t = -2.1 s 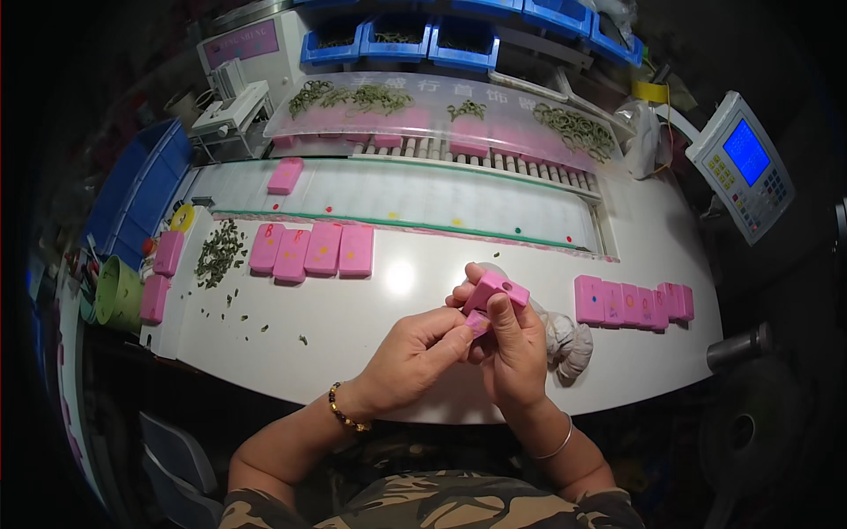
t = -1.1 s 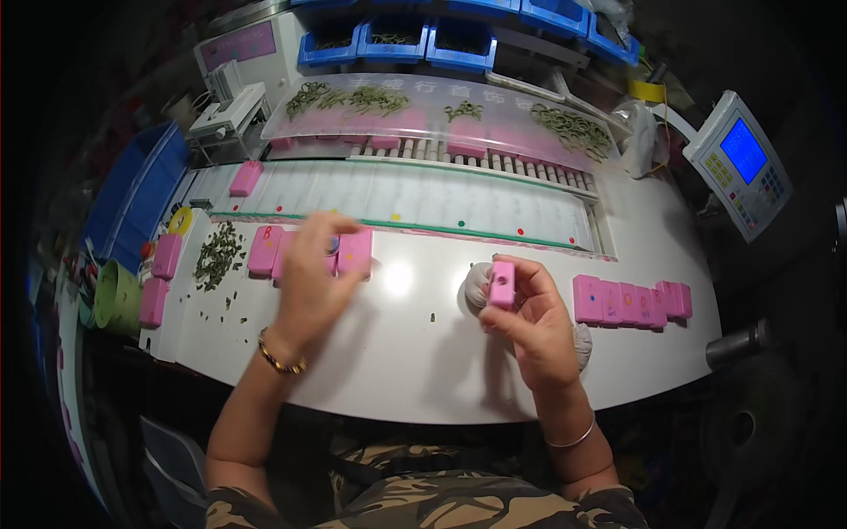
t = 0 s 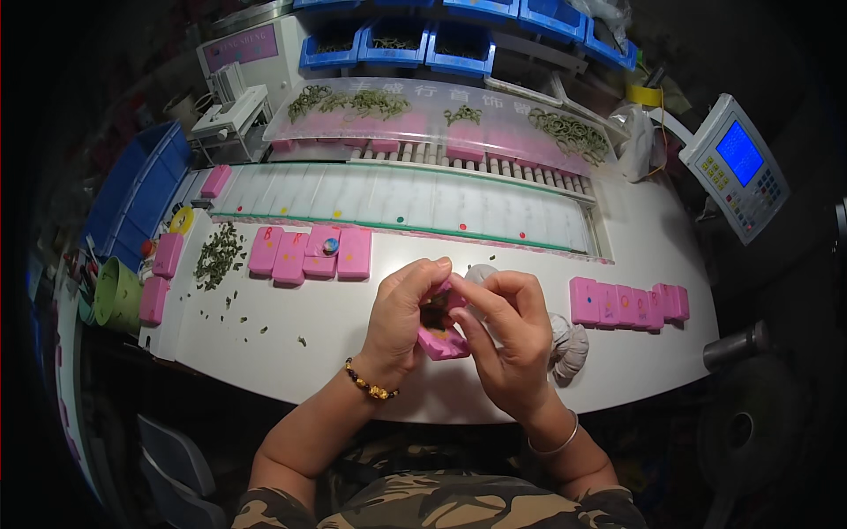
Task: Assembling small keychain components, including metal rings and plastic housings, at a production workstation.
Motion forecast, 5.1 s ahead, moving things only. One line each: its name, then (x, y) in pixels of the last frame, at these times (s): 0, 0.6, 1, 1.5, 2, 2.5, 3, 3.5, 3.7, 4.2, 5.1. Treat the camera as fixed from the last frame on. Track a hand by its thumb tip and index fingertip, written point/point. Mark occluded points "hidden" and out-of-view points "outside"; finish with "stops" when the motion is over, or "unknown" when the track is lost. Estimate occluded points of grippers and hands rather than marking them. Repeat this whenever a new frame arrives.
pink rubber mold: (443, 321) (425, 333) (444, 363) (437, 363) (429, 363) (431, 371) (431, 360) (431, 348) (315, 294) (385, 301) (440, 317)
green wax ring: (435, 312) (473, 285) (456, 294) (461, 299) (475, 300) (476, 305) (469, 301) (450, 302) hidden hidden hidden
gray cloth powder pouch: (561, 340) (561, 340) (561, 340) (561, 340) (561, 340) (561, 340) (561, 340) (561, 340) (561, 340) (561, 340) (515, 300)
left hand: (436, 261)/(446, 282) (406, 249)/(433, 277) (460, 310)/(468, 312) (441, 306)/(450, 291) (453, 315)/(457, 315) (450, 320)/(457, 328) (440, 320)/(442, 308) (436, 321)/(436, 307) (331, 245)/(335, 247) (378, 243)/(401, 249) (424, 254)/(460, 281)
right hand: (460, 317)/(462, 279) (485, 302)/(496, 294) (466, 324)/(477, 315) (478, 303)/(484, 281) (481, 296)/(477, 283) (476, 305)/(470, 292) (469, 307)/(466, 288) (461, 313)/(462, 290) (478, 309)/(484, 281) (434, 346)/(431, 315) (508, 324)/(499, 278)

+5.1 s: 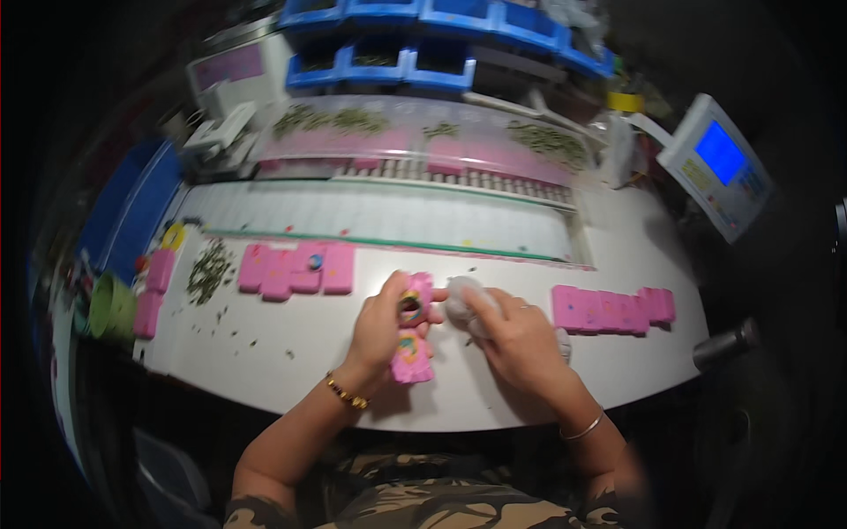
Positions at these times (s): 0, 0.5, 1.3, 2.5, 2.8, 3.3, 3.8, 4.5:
pink rubber mold: (414, 331) (405, 335) (394, 298) (322, 317) (370, 314) (386, 310) (403, 303) (412, 320)
pink mold plug with blue tip: (310, 261) (310, 261) (310, 261) (416, 260) (443, 285) (456, 291) (416, 301) hidden
gray cloth powder pouch: (483, 311) (497, 347) (448, 356) (498, 330) stops
left hand: (395, 270)/(433, 295) (382, 272)/(418, 284) (367, 268)/(417, 270) (348, 331)/(309, 273) (382, 329)/(354, 264) (405, 329)/(376, 264) (399, 326)/(402, 271) (414, 339)/(399, 275)
right hand: (483, 335)/(470, 290) (449, 358)/(415, 324) (445, 377)/(400, 347) (428, 258)/(426, 255) (444, 294)/(452, 292) (456, 290)/(458, 286) (397, 322)/(413, 299) (403, 317)/(412, 313)

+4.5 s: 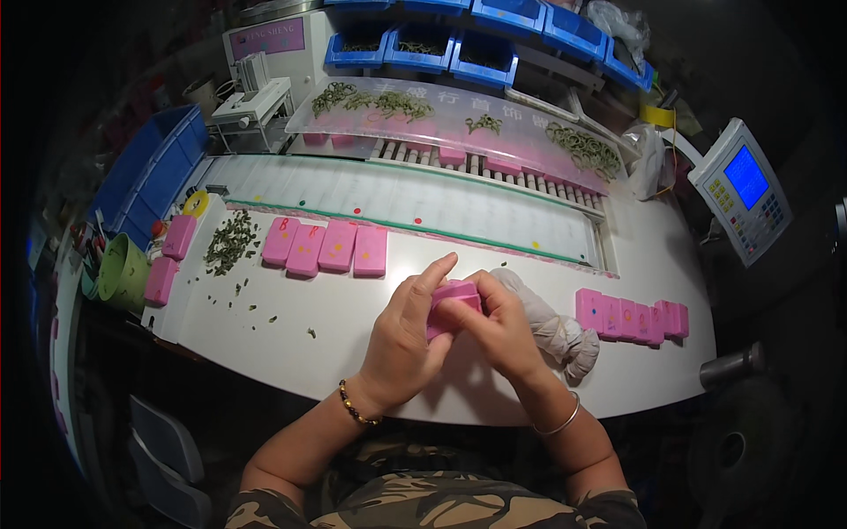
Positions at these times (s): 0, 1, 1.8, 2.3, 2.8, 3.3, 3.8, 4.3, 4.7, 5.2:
pink rubber mold: (453, 308) (469, 325) (470, 318) (474, 324) (478, 330) (469, 317) (485, 329) (416, 197) (428, 179) (403, 172)
left hand: (452, 328)/(449, 261) (433, 287)/(463, 301) (442, 313)/(450, 304) (441, 322)/(455, 312) (444, 327)/(456, 319) (434, 305)/(450, 304) (453, 342)/(456, 311) (422, 220)/(406, 200) (430, 194)/(408, 182) (424, 265)/(410, 275)
right hand: (444, 304)/(451, 301) (468, 304)/(467, 284) (473, 331)/(467, 304) (485, 337)/(474, 317) (489, 327)/(474, 313) (493, 304)/(474, 289) (485, 341)/(480, 315) (604, 265)/(604, 235) (700, 255)/(703, 241) (724, 243)/(733, 233)

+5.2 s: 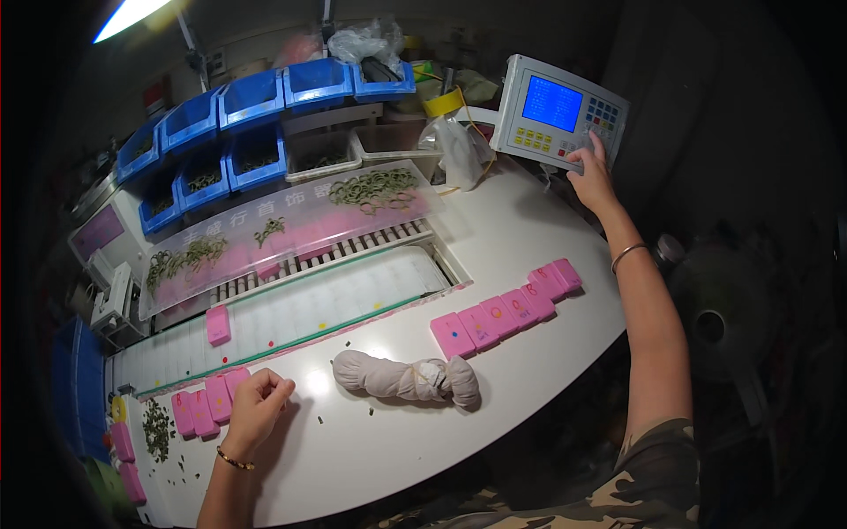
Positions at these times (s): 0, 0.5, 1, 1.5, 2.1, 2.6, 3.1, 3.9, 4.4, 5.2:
pink rubber mold: (240, 384) (240, 384) (240, 384) (240, 384) (240, 384) (249, 386) (348, 384) (367, 375) (333, 436) (321, 444)
pink mold plug with blue tip: hidden hidden hidden hidden hidden hidden hidden (275, 431) (258, 437) (258, 437)
left hand: (286, 379)/(282, 393) (292, 391)/(286, 402) (291, 390)/(286, 401) (293, 390)/(287, 399) (238, 380)/(236, 382) (264, 407)/(241, 356) (325, 441)/(309, 423) (272, 431)/(263, 445) (353, 464)/(326, 396) (286, 399)/(303, 406)
right hand: (569, 174)/(572, 160) (565, 181)/(564, 166) (566, 170)/(567, 155) (557, 189)/(557, 174) (564, 162)/(563, 151) (439, 247)/(428, 211) (338, 407)/(318, 368) (387, 343)/(344, 346) (344, 457)/(312, 409) (318, 430)/(298, 416)

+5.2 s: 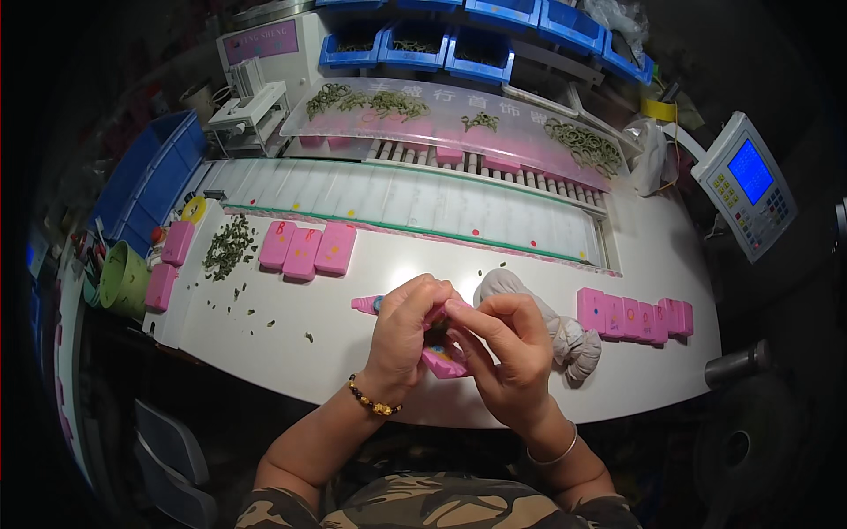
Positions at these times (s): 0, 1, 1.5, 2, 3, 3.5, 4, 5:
pink rubber mold: (443, 346) (449, 349) (381, 330) (275, 217) (426, 324) (431, 330) (405, 311) (368, 287)
pink mold plug with blue tip: (368, 305) (368, 305) (368, 305) (368, 305) (368, 305) (368, 305) (408, 295) (500, 271)
green wax ring: (441, 321) (461, 315) (401, 293) hidden hidden hidden hidden hidden
gray cloth powder pouch: (547, 323) (547, 323) (547, 323) (547, 323) (517, 306) (490, 340) (491, 346) (582, 330)
left hand: (435, 284)/(448, 300) (460, 327)/(462, 316) (391, 304)/(392, 297) (272, 176)/(288, 172) (414, 260)/(460, 293) (424, 271)/(459, 291) (373, 265)/(425, 266) (371, 306)/(361, 247)
right hand: (460, 332)/(456, 307) (474, 334)/(481, 323) (475, 323)/(470, 313) (470, 343)/(463, 323) (518, 319)/(510, 277) (479, 356)/(438, 323) (477, 365)/(433, 333) (502, 271)/(484, 263)

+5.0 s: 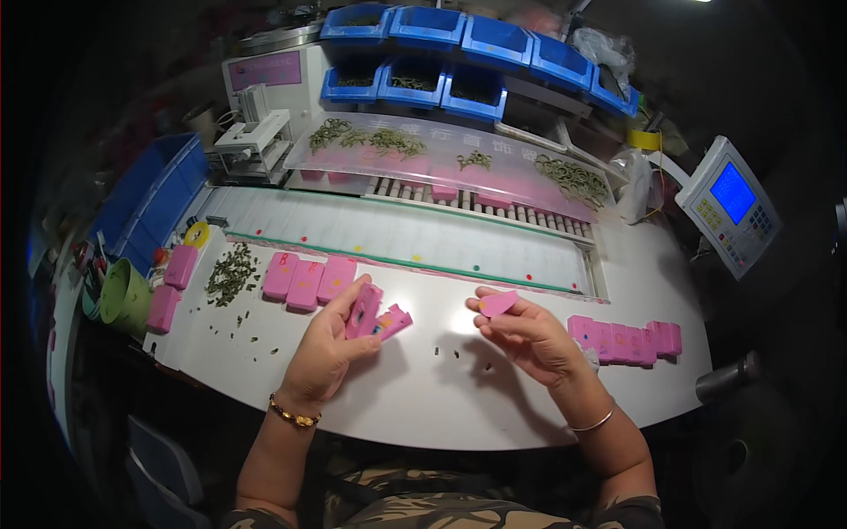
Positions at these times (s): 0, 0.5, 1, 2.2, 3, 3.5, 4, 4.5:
pink rubber mold: (375, 319) (408, 328) (431, 323) (470, 349) (480, 341) (478, 351) (453, 342) (476, 362)
pink mold plug with blue tip: (498, 304) (484, 312) (513, 313) hidden hidden hidden hidden (482, 347)
left hand: (377, 336)/(366, 280) (422, 358)/(404, 297) (445, 364)/(420, 289) (457, 388)/(475, 330) (469, 377)/(469, 322) (461, 380)/(452, 340) (470, 370)/(438, 334) (464, 346)/(473, 339)
right hand: (499, 303)/(481, 296) (484, 318)/(484, 313) (520, 307)/(519, 304) (470, 364)/(467, 348) (489, 321)/(489, 327) (467, 349)/(479, 338) (502, 323)/(475, 322) (484, 344)/(485, 334)

